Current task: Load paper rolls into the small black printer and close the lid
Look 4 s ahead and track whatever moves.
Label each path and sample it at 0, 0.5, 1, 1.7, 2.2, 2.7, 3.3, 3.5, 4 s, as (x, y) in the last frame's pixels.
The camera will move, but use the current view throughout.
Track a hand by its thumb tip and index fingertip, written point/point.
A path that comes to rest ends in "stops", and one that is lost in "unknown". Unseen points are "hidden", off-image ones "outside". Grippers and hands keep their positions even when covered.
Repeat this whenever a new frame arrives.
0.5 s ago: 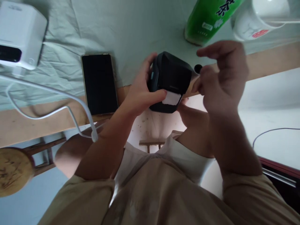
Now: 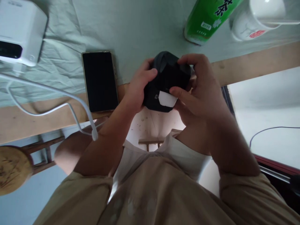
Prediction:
small black printer: (166, 80) (168, 79) (167, 76) (171, 71) (166, 72) (165, 78) (165, 73) stops
white paper roll with narrow core: hidden hidden hidden (171, 76) (171, 62) (168, 72) (202, 67) (212, 65) (216, 61)
left hand: (158, 67)/(164, 64) (153, 60)/(165, 56) (151, 57)/(161, 55) (157, 56)/(167, 56) (162, 58)/(164, 52) (162, 63)/(167, 54) (159, 64)/(159, 54) stops
right hand: (172, 92)/(176, 64) (173, 90)/(181, 62) (171, 94)/(182, 61) (187, 70)/(196, 55) (181, 66)/(176, 57) (173, 80)/(167, 64) unknown

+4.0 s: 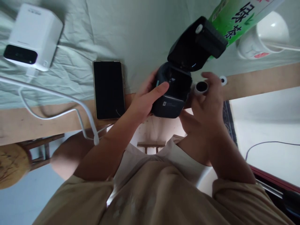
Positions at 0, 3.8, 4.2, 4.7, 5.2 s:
white paper roll with wide black core: (201, 89) hidden (177, 88) (196, 90) (203, 83)
left hand: (168, 80)/(169, 69) (155, 72)/(165, 70) (167, 80)/(169, 73) (167, 80)/(168, 75) (165, 77)/(167, 73)
right hand: (193, 97)/(201, 76) (178, 103)/(195, 74) (185, 86)/(186, 83) (196, 101)/(201, 84) (190, 89)/(197, 80)

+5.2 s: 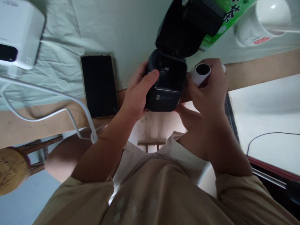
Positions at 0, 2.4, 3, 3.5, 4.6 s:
white paper roll with narrow core: (224, 69) (169, 83) hidden hidden (257, 64)
white paper roll with wide black core: (200, 74) (192, 77) stops
left hand: (157, 68)/(160, 64) (166, 93)/(155, 53) unknown
right hand: (186, 81)/(194, 71) (235, 42)/outside (168, 88)/(172, 59) (174, 94)/(178, 61) (256, 68)/(243, 59)

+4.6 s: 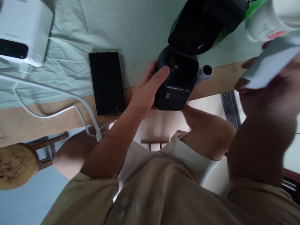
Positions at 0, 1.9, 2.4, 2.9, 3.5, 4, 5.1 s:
white paper roll with narrow core: (274, 59) (232, 70) (232, 70) (232, 70) (232, 70) hidden hidden
white paper roll with wide black core: (203, 74) (179, 78) hidden hidden hidden (184, 78) (229, 72)
right hand: (276, 63)/(261, 54) (183, 95)/(184, 89) (237, 47)/(238, 32) (180, 87)/(186, 51) (179, 81)/(186, 45) (221, 62)/(225, 62) (207, 78)/(216, 66)

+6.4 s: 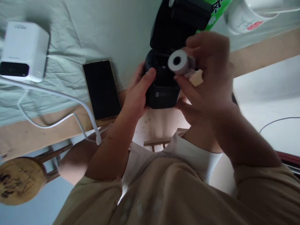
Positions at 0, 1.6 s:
left hand: (156, 66)/(159, 63) (169, 87)/(151, 54)
right hand: (178, 79)/(177, 48) (219, 44)/(206, 45)

